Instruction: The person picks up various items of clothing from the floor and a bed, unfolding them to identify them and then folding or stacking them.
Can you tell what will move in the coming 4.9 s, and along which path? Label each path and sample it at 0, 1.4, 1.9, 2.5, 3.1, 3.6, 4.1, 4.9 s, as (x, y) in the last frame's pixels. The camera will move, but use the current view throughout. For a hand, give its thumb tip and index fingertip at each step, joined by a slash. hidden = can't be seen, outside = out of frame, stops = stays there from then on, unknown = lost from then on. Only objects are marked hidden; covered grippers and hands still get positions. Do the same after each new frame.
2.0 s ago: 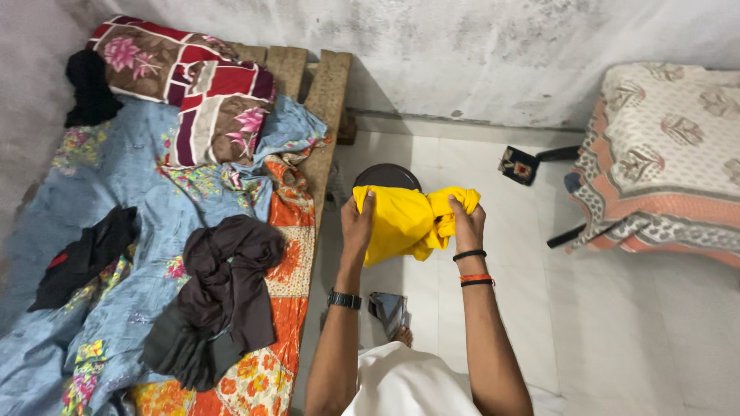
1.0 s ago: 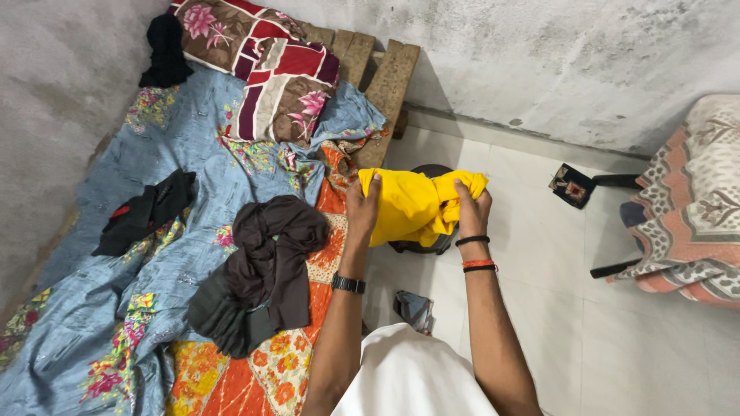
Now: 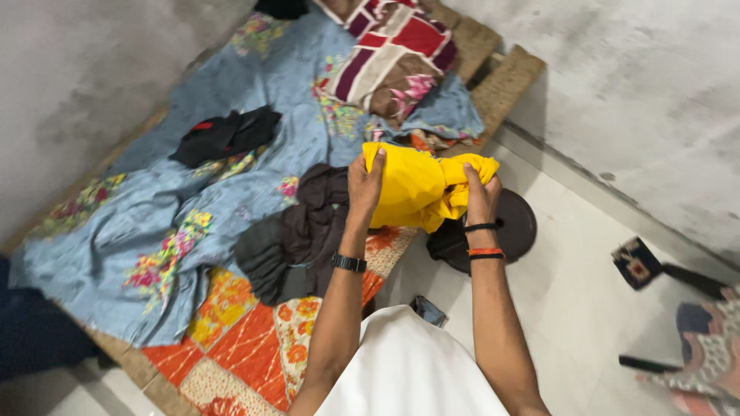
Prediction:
yellow T-shirt: (422, 188) (290, 208) (284, 203) stops
left hand: (381, 151)/(385, 160) (255, 181)/(219, 184) (357, 157)/(320, 145) (524, 212)/(504, 176) (576, 314)/(572, 267) (533, 330)/(534, 294) (462, 328)/(468, 302) (422, 331)/(423, 319)
right hand: (467, 166)/(468, 162) (333, 166)/(334, 158) (427, 166)/(425, 158) (577, 253)/(579, 247) (615, 354)/(620, 346) (529, 344)/(572, 359) (454, 342)/(487, 348) (416, 345)/(433, 346)

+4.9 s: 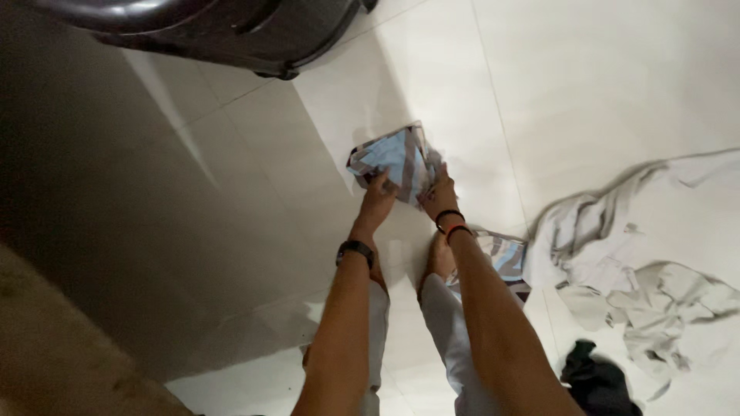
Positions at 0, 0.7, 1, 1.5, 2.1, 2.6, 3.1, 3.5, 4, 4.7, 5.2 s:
blue and grey geometric cloth: (395, 164) (415, 192) (406, 183) (382, 211) hidden hidden hidden hidden hidden hidden hidden
left hand: (402, 185)/(388, 164) (403, 234)/(394, 228) (393, 224)/(391, 216) (391, 274)/(390, 282) unknown
right hand: (419, 197)/(440, 168) (425, 226)/(435, 207) (408, 207)/(416, 197) (418, 298)/(439, 261) unknown

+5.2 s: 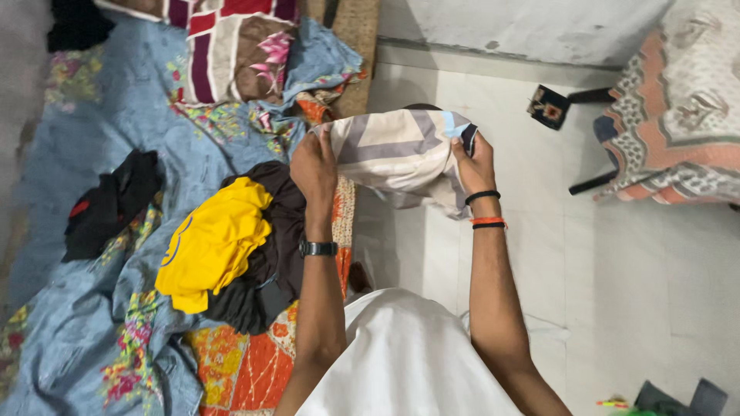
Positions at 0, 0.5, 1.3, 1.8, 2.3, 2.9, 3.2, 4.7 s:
blue and grey geometric cloth: (399, 156) (330, 153) (259, 196) (242, 208) stops
left hand: (325, 129)/(322, 144) (261, 159)/(259, 153) (227, 201)/(195, 195) (408, 143)/(398, 108) (561, 146)/(566, 113) (613, 105)/(625, 69) (651, 60)/(663, 22) (559, 105)/(571, 88)
right hand: (454, 137)/(453, 134) (368, 115)/(366, 125) (304, 167)/(302, 139) (459, 149)/(467, 130) (606, 160)/(619, 147) (651, 123)/(662, 112) (676, 82)/(689, 72) (550, 127)/(564, 118)

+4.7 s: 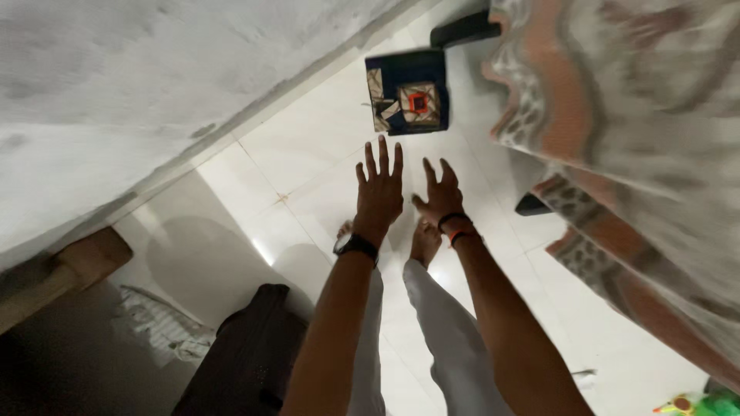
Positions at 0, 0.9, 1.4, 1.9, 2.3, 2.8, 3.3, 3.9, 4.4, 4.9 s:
navy and beige cloth with red squares: (407, 91) (406, 131) (445, 176) (511, 253) outside hidden hidden outside outside outside
left hand: (395, 186)/(395, 142) (382, 139)/(377, 134) (405, 184)/(395, 171) (541, 342)/(532, 292) unknown
right hand: (413, 197)/(429, 157) (418, 146)/(421, 142) (483, 200)/(482, 196) outside unknown

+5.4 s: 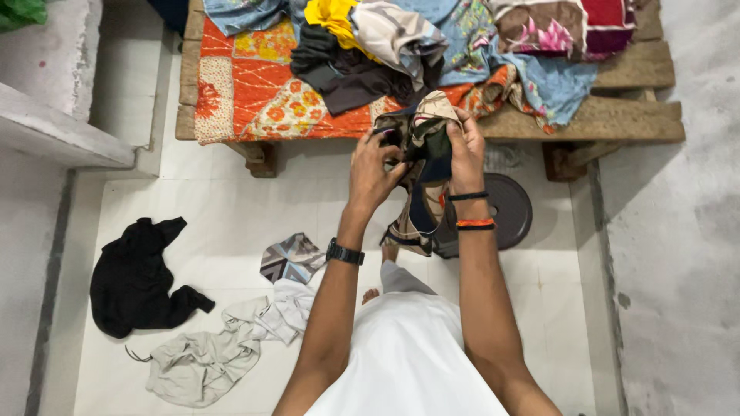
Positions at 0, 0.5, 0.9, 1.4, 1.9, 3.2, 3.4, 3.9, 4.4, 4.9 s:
navy and beige cloth with red squares: (421, 162) (402, 92) (395, 81) (374, 31) (362, 37) stops
left hand: (406, 167)/(400, 156) (373, 70)/(367, 64) (341, 15)/(338, 15) outside outside (199, 180)/(175, 178) (207, 233)/(184, 235) (271, 265)/(252, 274) (314, 253)/(303, 268) (295, 263)/(304, 261)
right hand: (452, 123)/(449, 111) (451, 50)/(457, 33) (426, 8)/outside outside outside (217, 140)/(198, 128) (218, 186)/(201, 177) (267, 254)/(250, 252) (305, 249)/(291, 248) (300, 250)/(296, 252)

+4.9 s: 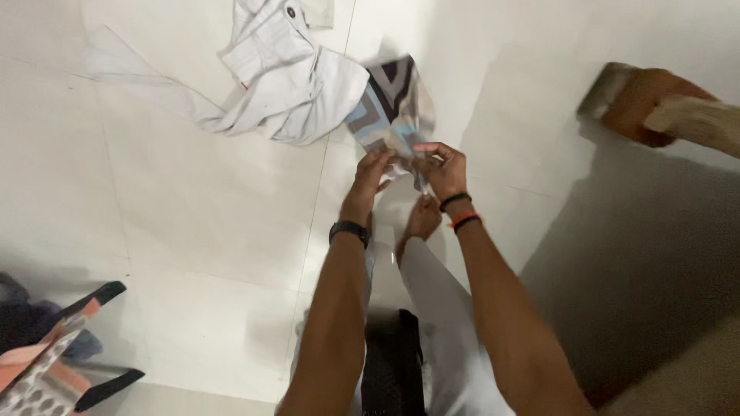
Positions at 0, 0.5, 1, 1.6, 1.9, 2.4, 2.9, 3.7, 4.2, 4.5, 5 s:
blue and grey geometric cloth: (393, 118) (585, 225) hidden hidden hidden hidden hidden outside outside outside outside
left hand: (389, 147)/(387, 147) (506, 248)/(481, 218) unknown
right hand: (413, 162)/(412, 151) (641, 415)/(669, 363) unknown

